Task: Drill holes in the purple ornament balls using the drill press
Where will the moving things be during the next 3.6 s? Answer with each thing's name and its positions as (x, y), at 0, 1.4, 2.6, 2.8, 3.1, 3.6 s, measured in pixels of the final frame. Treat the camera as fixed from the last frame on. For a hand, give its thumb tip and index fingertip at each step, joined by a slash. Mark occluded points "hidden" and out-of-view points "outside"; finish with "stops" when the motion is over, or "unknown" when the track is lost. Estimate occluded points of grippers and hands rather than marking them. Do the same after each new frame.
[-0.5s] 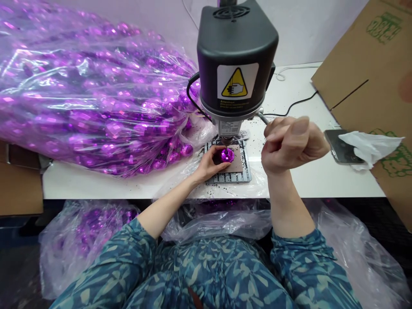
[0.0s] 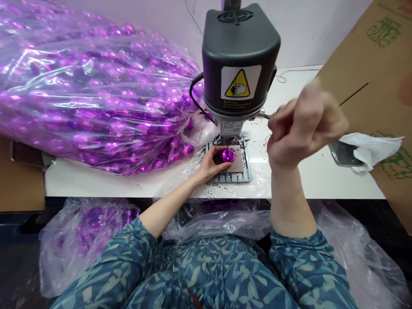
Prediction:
drill press feed lever: (267, 117) (268, 110) (270, 113) (270, 109) (269, 108) (265, 115)
right hand: (307, 91)/(273, 126) (320, 41)/(276, 93) (332, 34)/(275, 97) (346, 25)/(275, 87) (346, 10)/(278, 87) (320, 60)/(277, 121)

